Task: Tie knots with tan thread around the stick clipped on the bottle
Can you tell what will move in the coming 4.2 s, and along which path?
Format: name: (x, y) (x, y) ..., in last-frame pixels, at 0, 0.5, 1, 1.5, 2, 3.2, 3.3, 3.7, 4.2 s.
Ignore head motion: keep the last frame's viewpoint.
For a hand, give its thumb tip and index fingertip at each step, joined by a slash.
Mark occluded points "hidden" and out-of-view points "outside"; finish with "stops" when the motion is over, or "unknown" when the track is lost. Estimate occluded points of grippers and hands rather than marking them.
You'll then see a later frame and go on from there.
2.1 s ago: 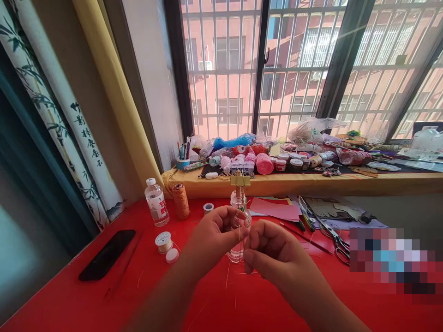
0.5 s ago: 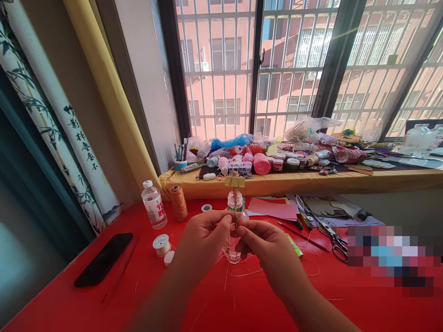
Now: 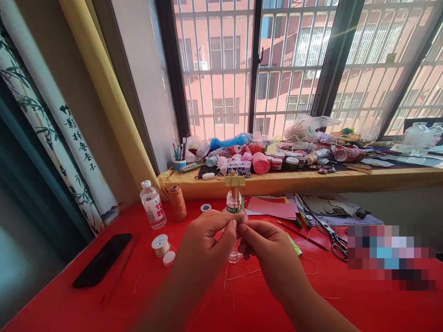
left hand: (232, 222)/(247, 232) (232, 217)/(234, 212) (238, 220)/(240, 218) (233, 210)/(236, 209) (217, 199)/(214, 186) (212, 180)/(209, 176) (209, 175)/(208, 171) (209, 165)/(205, 161) (221, 186)/(215, 184)
right hand: (236, 223)/(234, 233) (237, 222)/(235, 232) (234, 226)/(234, 233) (235, 224)/(235, 232) (235, 228)/(233, 235) (244, 229)/(241, 236) (244, 228)/(241, 236) (244, 228)/(242, 237) (243, 223)/(239, 221)

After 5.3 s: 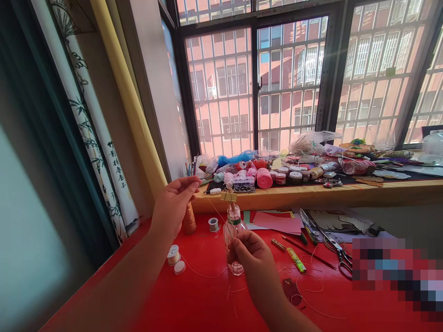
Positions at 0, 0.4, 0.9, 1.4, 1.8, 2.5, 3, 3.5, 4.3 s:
tan thread: (224, 224) (225, 222) (227, 221) (228, 228) (226, 234) (229, 223) (228, 223) (227, 219) (228, 217)
left hand: (201, 181)/(199, 178) (207, 165)/(205, 162) (208, 160)/(206, 157) (194, 205)/(190, 201) (213, 230)/(206, 234) (226, 218)/(223, 214) (226, 219)/(229, 219) (221, 217)/(227, 219) (219, 216)/(224, 218)
right hand: (230, 235)/(234, 247) (227, 240)/(236, 248) (226, 240)/(236, 249) (237, 233)/(228, 243) (232, 234)/(227, 241) (234, 227)/(231, 227) (225, 226)/(229, 226) (232, 218)/(234, 225) (245, 215)/(245, 219)

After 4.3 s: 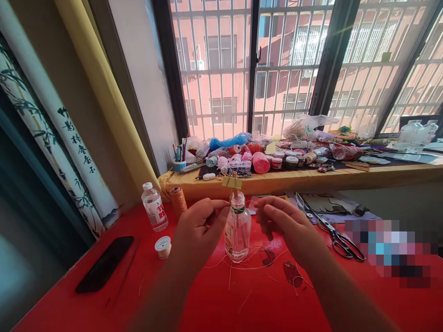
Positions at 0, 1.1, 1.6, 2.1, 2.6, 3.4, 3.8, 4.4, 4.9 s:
left hand: (226, 207)/(231, 209) (226, 207)/(232, 209) (231, 210)/(236, 210) (232, 215)/(235, 210) (229, 214)/(234, 213) (223, 212)/(227, 214) (226, 211)/(229, 217) (229, 208)/(229, 216) (222, 204)/(222, 211)
right hand: (260, 205)/(257, 209) (234, 213)/(234, 215) (235, 203)/(234, 213) (238, 201)/(241, 212) (240, 199)/(244, 208) (241, 197)/(245, 207) (243, 197)/(242, 207) (240, 199)/(240, 205) (244, 202)/(241, 206)

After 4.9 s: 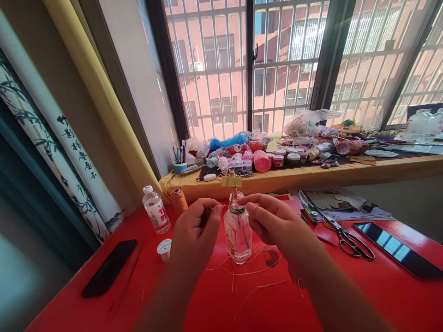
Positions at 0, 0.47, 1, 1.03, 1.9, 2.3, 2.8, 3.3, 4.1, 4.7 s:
left hand: (219, 205)/(221, 212) (224, 208)/(225, 207) (217, 208)/(220, 210) (217, 208)/(220, 210) (213, 206)/(215, 208) (210, 206)/(213, 209) (187, 207)/(188, 208) (186, 218)/(190, 215) (156, 230)/(159, 228) (194, 242)/(195, 267)
right hand: (241, 203)/(239, 206) (250, 210)/(252, 222) (254, 205)/(254, 216) (253, 205)/(254, 215) (255, 204)/(255, 215) (258, 200)/(260, 213) (260, 198)/(262, 210) (263, 198)/(264, 209) (264, 197)/(265, 209) (258, 201)/(261, 217)

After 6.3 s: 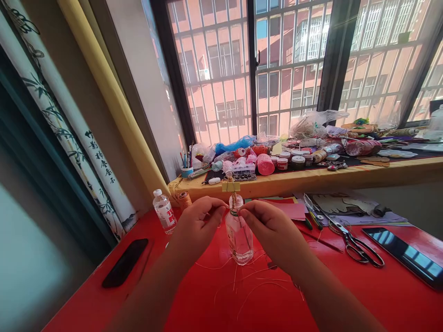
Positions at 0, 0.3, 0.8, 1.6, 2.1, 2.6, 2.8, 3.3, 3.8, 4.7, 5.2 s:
left hand: (224, 207)/(228, 209) (226, 211)/(232, 211) (226, 208)/(227, 210) (224, 215)/(224, 215) (233, 212)/(234, 215) (224, 212)/(228, 214) (225, 211)/(227, 213) (232, 212)/(230, 214) (226, 214)/(227, 218) (233, 210)/(229, 214) (236, 212)/(230, 216)

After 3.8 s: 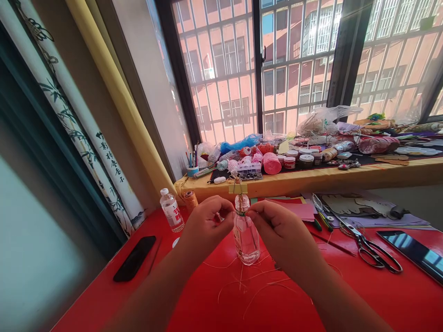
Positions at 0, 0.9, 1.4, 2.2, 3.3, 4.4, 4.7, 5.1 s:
left hand: (231, 214)/(233, 218) (238, 210)/(234, 214) (241, 212)/(236, 216) (243, 217)/(236, 221) (234, 213)/(229, 218) (238, 208)/(232, 217) (233, 210)/(229, 218) (238, 209)/(235, 214)
right hand: (251, 212)/(248, 224) (253, 211)/(252, 221) (246, 216)/(241, 217) (251, 212)/(250, 220) (253, 206)/(252, 214) (259, 209)/(261, 221) (260, 207)/(262, 219) (253, 214)/(255, 226)

